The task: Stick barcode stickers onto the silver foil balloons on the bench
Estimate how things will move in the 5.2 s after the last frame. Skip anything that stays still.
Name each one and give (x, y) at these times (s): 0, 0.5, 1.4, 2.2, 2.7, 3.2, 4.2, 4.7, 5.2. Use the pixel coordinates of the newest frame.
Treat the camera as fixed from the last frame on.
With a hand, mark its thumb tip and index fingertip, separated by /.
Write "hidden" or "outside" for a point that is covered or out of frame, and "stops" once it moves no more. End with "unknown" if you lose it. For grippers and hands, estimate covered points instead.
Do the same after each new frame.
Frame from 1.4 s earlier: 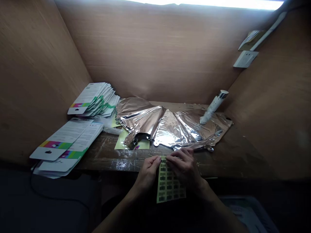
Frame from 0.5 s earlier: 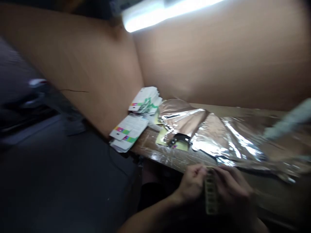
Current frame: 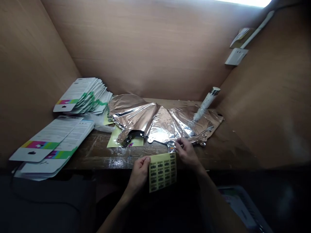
yellow barcode sticker sheet: (163, 172) (177, 177) (199, 152) (227, 114) (169, 171) (162, 177) (186, 174) (207, 172) (199, 151)
silver foil balloon: (177, 126) (177, 126) (178, 121) (159, 119) (137, 117) (137, 117) (137, 117) (137, 117) hidden
silver foil balloon: hidden hidden hidden hidden (183, 127) (183, 127) (180, 126) (178, 126) (137, 102)
left hand: (153, 156)/(154, 165) (171, 148)/(171, 156) (198, 127)/(188, 130) (174, 128)/(172, 122) (168, 153)/(167, 156) (160, 155)/(158, 164) (182, 140)/(179, 143) (199, 131)/(193, 133) (138, 95)/(131, 96)
right hand: (174, 144)/(175, 147) (184, 165)/(186, 170) (201, 141)/(199, 143) (229, 114)/(225, 114) (178, 155)/(173, 150) (176, 163)/(171, 157) (198, 167)/(197, 173) (217, 165)/(217, 168) (204, 141)/(205, 144)

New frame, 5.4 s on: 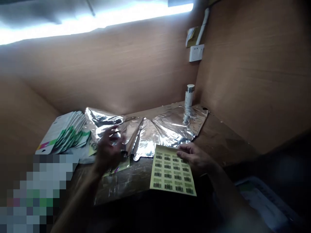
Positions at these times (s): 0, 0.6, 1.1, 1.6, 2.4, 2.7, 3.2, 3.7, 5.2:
yellow barcode sticker sheet: (172, 171) (147, 198) (145, 212) (148, 212) (146, 213) (148, 219) (194, 216) (192, 172) (172, 182)
silver foil balloon: (112, 129) (123, 137) (123, 137) (123, 137) (123, 137) (123, 137) (123, 137) (123, 137) hidden
silver foil balloon: hidden (155, 140) (155, 140) (155, 140) (155, 140) (155, 140) (167, 132) (173, 131) hidden
left hand: (123, 139)/(115, 127) (136, 176)/(137, 181) (140, 179)/(141, 185) (142, 180)/(143, 185) (138, 182)/(140, 187) (142, 186)/(143, 192) (179, 148)/(175, 146) (175, 137)/(170, 141) unknown
right hand: (178, 153)/(180, 158) (155, 180)/(156, 176) (156, 185)/(148, 182) (160, 186)/(151, 182) (161, 169)/(160, 169) (157, 153)/(160, 153) (194, 189)/(196, 193) (196, 159)/(195, 161) (173, 156)/(174, 161)

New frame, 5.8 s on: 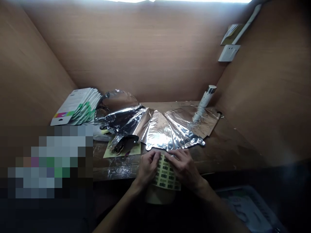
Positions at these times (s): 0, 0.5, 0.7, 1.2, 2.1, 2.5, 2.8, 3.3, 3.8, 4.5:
yellow barcode sticker sheet: (164, 177) (163, 187) (162, 185) (198, 193) (200, 170) (191, 166) (196, 170) (198, 151) (206, 141) (170, 181)
silver foil balloon: (175, 129) (175, 129) (175, 129) (175, 127) (176, 124) (178, 125) (176, 124) (163, 124) (127, 118) (127, 121)
left hand: (160, 152)/(161, 159) (159, 158)/(157, 167) (159, 157)/(156, 167) (192, 142)/(187, 137) (188, 132)/(182, 134) (197, 132)/(190, 130) (197, 128)/(189, 126) (179, 110)/(169, 112) (121, 102)/(116, 99) (164, 156)/(168, 162)
right hand: (171, 161)/(164, 154) (170, 146)/(172, 148) (170, 146)/(175, 145) (207, 177)/(208, 184) (204, 159)/(204, 162) (191, 149)/(191, 150) (196, 152)/(195, 153) (198, 137)/(199, 139) (213, 133)/(210, 136) (172, 159)/(166, 152)

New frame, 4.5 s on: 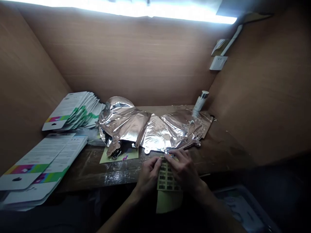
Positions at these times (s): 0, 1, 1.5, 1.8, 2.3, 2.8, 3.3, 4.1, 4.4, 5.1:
yellow barcode sticker sheet: (169, 183) (174, 187) (206, 178) (199, 162) (165, 177) (151, 182) (154, 187) (150, 191) (162, 193) (200, 181)
silver foil balloon: (170, 131) (170, 131) (171, 128) (122, 112) (123, 122) stops
left hand: (163, 159)/(166, 165) (166, 153)/(165, 161) (186, 134)/(182, 137) (128, 111)/(120, 112) (162, 153)/(158, 149) (148, 157)/(147, 155) (149, 158)/(148, 162) (149, 161)/(147, 166) (161, 162)/(158, 167) (187, 141)/(182, 140)
right hand: (170, 162)/(165, 155) (181, 167)/(180, 168) (212, 166)/(211, 171) (207, 152)/(203, 156) (171, 159)/(166, 153) (168, 163)/(163, 158) (166, 160)/(166, 164) (169, 149)/(171, 149) (177, 160)/(175, 158) (210, 172)/(211, 176)

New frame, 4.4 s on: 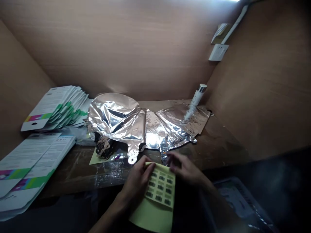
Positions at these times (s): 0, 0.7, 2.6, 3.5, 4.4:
yellow barcode sticker sheet: (155, 196) (195, 181) (192, 154) (154, 194) (149, 199)
silver foil balloon: (170, 127) (171, 125) (117, 116) (113, 121) (113, 121)
left hand: (154, 163)/(152, 168) (183, 138)/(177, 137) (105, 107)/(102, 107) (151, 163)/(150, 168) (149, 163)/(149, 168)
right hand: (171, 160)/(169, 157) (206, 171)/(207, 175) (197, 143)/(194, 145) (165, 164)/(168, 172) (165, 156)/(164, 157)

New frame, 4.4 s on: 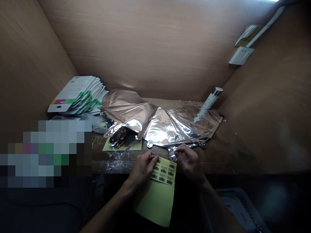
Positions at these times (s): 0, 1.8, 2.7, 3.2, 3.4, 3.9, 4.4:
yellow barcode sticker sheet: (157, 190) (189, 161) (194, 155) (193, 158) (202, 162) (177, 174) (162, 178)
silver foil balloon: (179, 126) (145, 114) (169, 121) (136, 114) (128, 113) stops
left hand: (159, 157)/(158, 162) (150, 87)/(146, 91) (197, 130)/(188, 126) (133, 95)/(125, 95) (152, 106)/(149, 101) (169, 148)/(169, 153) (159, 147)/(157, 157)
right hand: (176, 153)/(174, 154) (199, 144)/(192, 143) (198, 138)/(195, 139) (199, 141)/(196, 141) (211, 148)/(208, 150) (183, 154)/(178, 152) (168, 159)/(163, 154)

